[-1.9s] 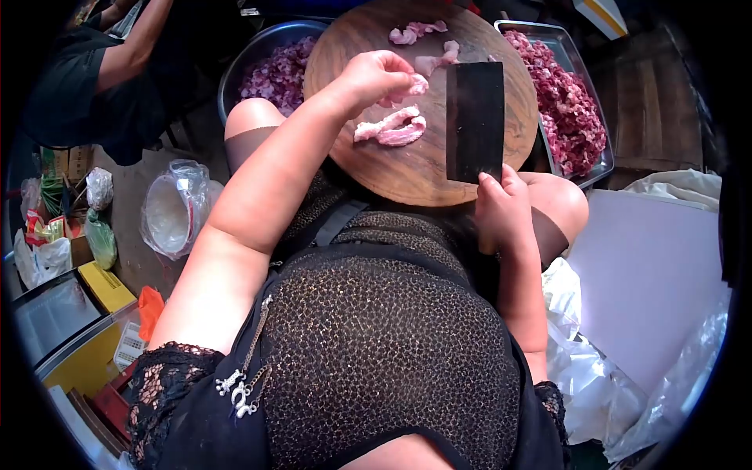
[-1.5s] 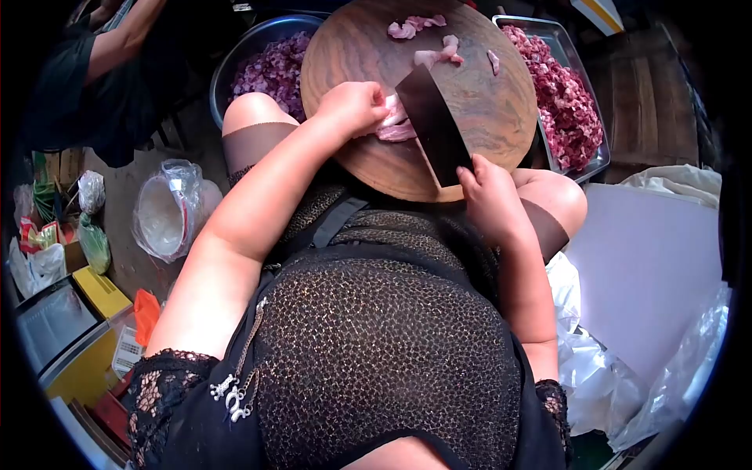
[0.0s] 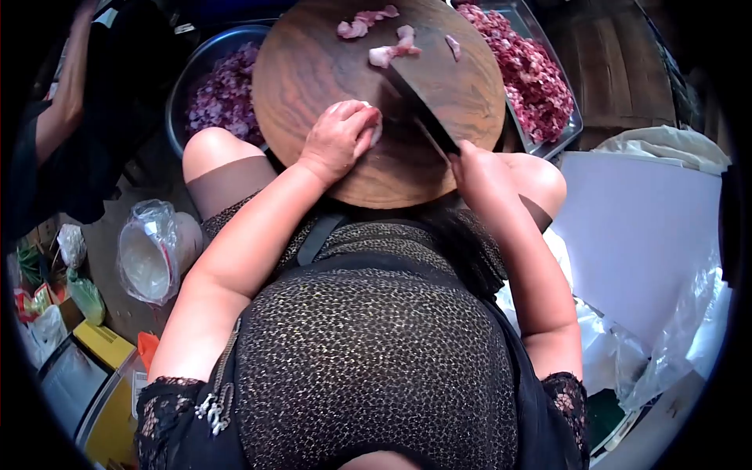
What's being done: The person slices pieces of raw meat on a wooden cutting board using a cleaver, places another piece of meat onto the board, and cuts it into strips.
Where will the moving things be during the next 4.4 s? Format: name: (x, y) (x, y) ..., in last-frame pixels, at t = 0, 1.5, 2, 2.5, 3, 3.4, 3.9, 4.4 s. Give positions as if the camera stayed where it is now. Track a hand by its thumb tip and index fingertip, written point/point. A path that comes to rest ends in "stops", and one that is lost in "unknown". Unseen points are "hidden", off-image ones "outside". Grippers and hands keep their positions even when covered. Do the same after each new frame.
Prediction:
cleaver: (423, 113) (383, 143) (351, 112) (376, 136) (307, 81) (404, 122) (360, 126) (384, 115)
bunch of fatty meat strips: (372, 127) (360, 121) (355, 114) (348, 135) (342, 135) (338, 135) (344, 142) (316, 132)
left hand: (371, 131)/(376, 112) (366, 140)/(362, 132) (360, 137)/(362, 127) (348, 143)/(347, 131) (352, 142)/(355, 130) (336, 146)/(320, 107) (338, 145)/(346, 135) (312, 134)/(308, 109)
right hand: (455, 156)/(460, 160) (430, 186)/(440, 187) (403, 143)/(406, 141) (423, 178)/(427, 176) (361, 118)/(365, 118) (438, 169)/(449, 171) (406, 158)/(420, 157) (422, 148)/(430, 146)

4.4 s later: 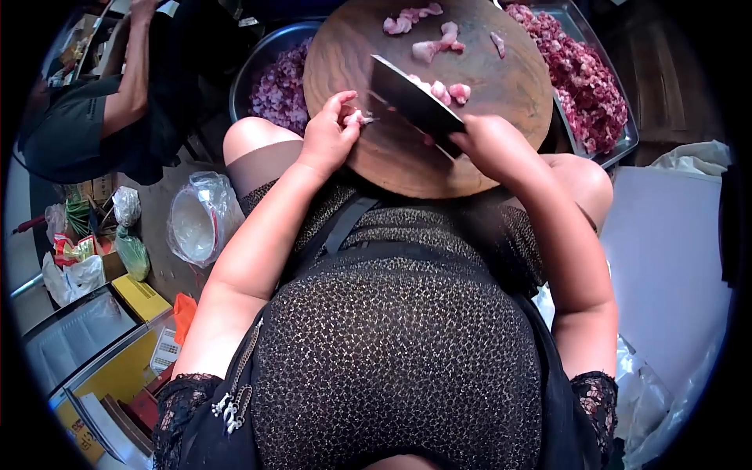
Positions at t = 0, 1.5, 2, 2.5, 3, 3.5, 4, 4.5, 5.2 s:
cleaver: (418, 103) (556, 54) (535, 59) (440, 120) (455, 129) (468, 127) (443, 105) (424, 112) (415, 107)
bent fatty meat piece: (438, 45) (455, 32) (405, 94) (383, 107) (386, 105) (400, 102) (396, 100) (399, 87) (398, 85)
left hand: (355, 120)/(352, 97) (458, 43)/(442, 40) (387, 102)/(384, 92) (373, 102)/(364, 102) (371, 112)/(367, 91) (400, 94)/(408, 80) (387, 110)/(385, 103) (400, 112)/(407, 93) (402, 112)/(405, 92)
right hand: (455, 138)/(465, 137) (550, 79)/(551, 90) (532, 88)/(539, 101) (471, 158)/(474, 166) (481, 174)/(482, 181) (491, 171)/(495, 180) (474, 145)/(481, 148) (469, 156)/(476, 158) (472, 151)/(474, 150)

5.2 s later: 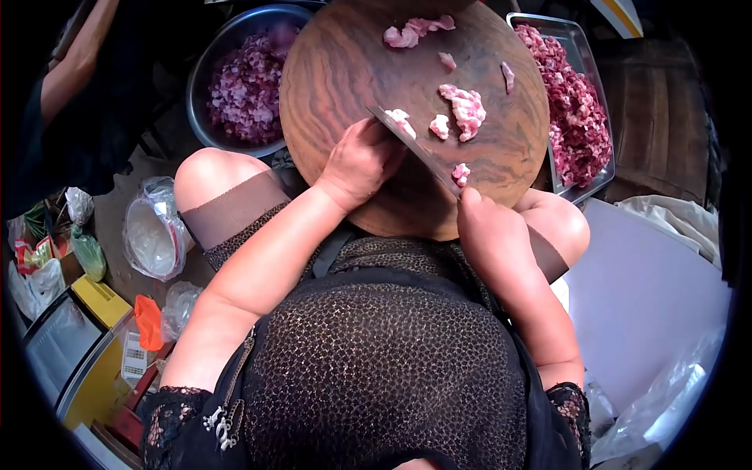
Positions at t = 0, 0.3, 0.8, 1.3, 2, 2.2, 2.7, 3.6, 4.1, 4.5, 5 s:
cleaver: (416, 152) (376, 85) (425, 179) (393, 56) (343, 111) (350, 53) (417, 178) (436, 157) (385, 152) (464, 116) (603, 116)
bent fatty meat piece: (399, 122) (400, 127) (401, 136) (413, 130) (385, 126) (389, 159) (390, 128) (380, 151) hidden hidden hidden
left hand: (399, 153)/(407, 132) (401, 158)/(411, 143) (396, 162)/(403, 150) (397, 167)/(402, 149) (391, 167)/(396, 156) (386, 170)/(390, 149) (375, 164)/(383, 157) (369, 160)/(372, 142) (374, 156)/(376, 146) (409, 143)/(411, 133) (513, 72)/(535, 74)
right hand: (471, 213)/(473, 212) (428, 130)/(434, 127) (468, 223)/(475, 223) (425, 114)/(436, 113) (403, 162)/(407, 158) (397, 120)/(402, 112) (457, 227)/(465, 227) (462, 214)/(471, 211) (430, 197)/(432, 197) (487, 174)/(485, 172) (593, 140)/(583, 151)

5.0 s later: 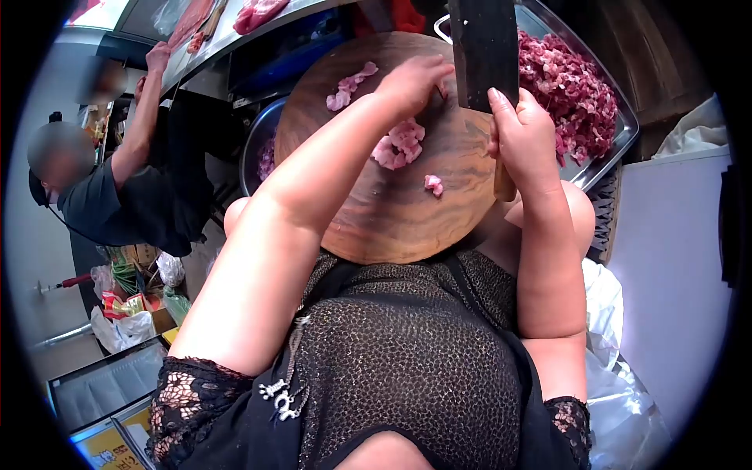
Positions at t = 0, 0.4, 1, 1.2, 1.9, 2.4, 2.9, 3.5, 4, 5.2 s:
cleaver: (485, 59) (457, 70) (409, 141) (406, 143) (407, 141) (396, 163) (407, 136) (391, 142) (384, 134) (390, 174)
long pink meat strip: (350, 86) (341, 87) (329, 180) (340, 175) (385, 157) (374, 173) (365, 187) stops
short pink meat strip: (443, 86) (367, 71) (340, 108) (340, 108) (340, 108) (340, 108) (348, 99) (342, 167) (332, 177) (357, 177)
left hand: (432, 78)/(453, 66) (348, 89)/(342, 80) (334, 156)/(333, 154) (344, 173)/(342, 153) (387, 171)/(379, 158) (351, 201)/(339, 207) (345, 112)/(337, 107) (343, 187)/(341, 167) (333, 197)/(331, 178) (336, 207)/(331, 203)
right hand: (490, 91)/(493, 109) (473, 105)/(476, 114) (437, 171)/(447, 179) (436, 171)/(445, 178) (435, 171)/(443, 173) (429, 190)/(434, 193) (434, 161)/(439, 167) (422, 176)/(434, 185) (417, 170)/(432, 177) (419, 213)/(433, 213)

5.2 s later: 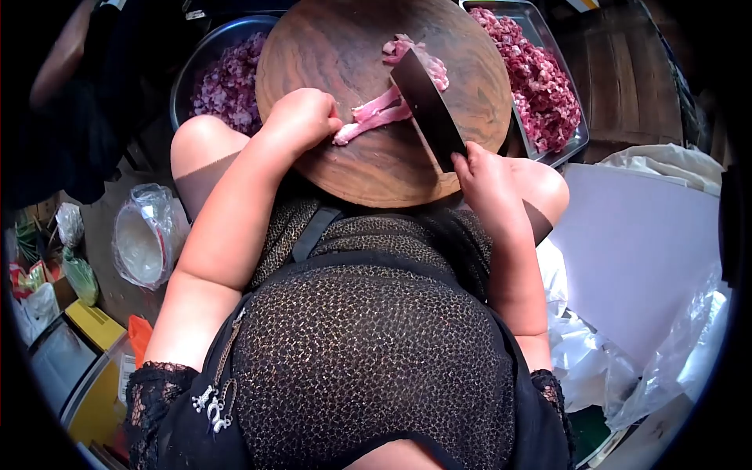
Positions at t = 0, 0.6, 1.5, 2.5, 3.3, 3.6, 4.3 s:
cleaver: (429, 112) (410, 110) (415, 129) (385, 102) (400, 124) (360, 58) (354, 91)
long pink meat strip: (376, 121) (408, 106) (401, 114) hidden hidden hidden hidden
short pink meat strip: (375, 106) (395, 93) (390, 98) hidden hidden hidden hidden
left hand: (339, 134)/(329, 130) (396, 115)/(407, 104) (389, 122)/(399, 115) (381, 124)/(385, 115) (377, 120)/(379, 118) (361, 124)/(372, 121) (370, 141)/(375, 132)
right hand: (457, 155)/(463, 159) (456, 162)/(460, 164) (454, 176)/(460, 180) (429, 148)/(434, 150) (441, 169)/(448, 172) (393, 98)/(400, 97) (395, 132)/(403, 132)

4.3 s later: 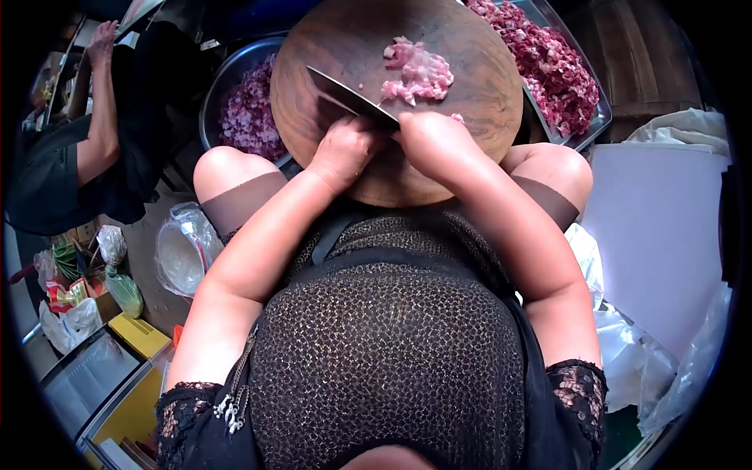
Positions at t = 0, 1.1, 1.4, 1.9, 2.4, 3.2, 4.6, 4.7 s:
cleaver: (356, 100) (332, 72) (359, 69) (431, 60) (436, 38) (466, 51) (508, 29) (493, 39)
large slab of raw meat: hidden hidden outside outside outside outside (394, 90) (394, 88)
pile of diced fatty meat: (418, 73) (309, 73) (218, 67) hidden hidden hidden hidden hidden
left hand: (381, 145)/(385, 136) (302, 50)/(300, 47) (183, 38)/(211, 56) (193, 57)/(190, 57) outside outside (462, 130)/(475, 116) (454, 113)/(461, 102)
right hand: (400, 133)/(410, 133) (357, 127)/(361, 129) (399, 139)/(404, 151) (470, 97)/(474, 104) (464, 72)/(469, 82) (490, 79)/(492, 89) (523, 76)/(515, 73) (519, 91)/(513, 82)

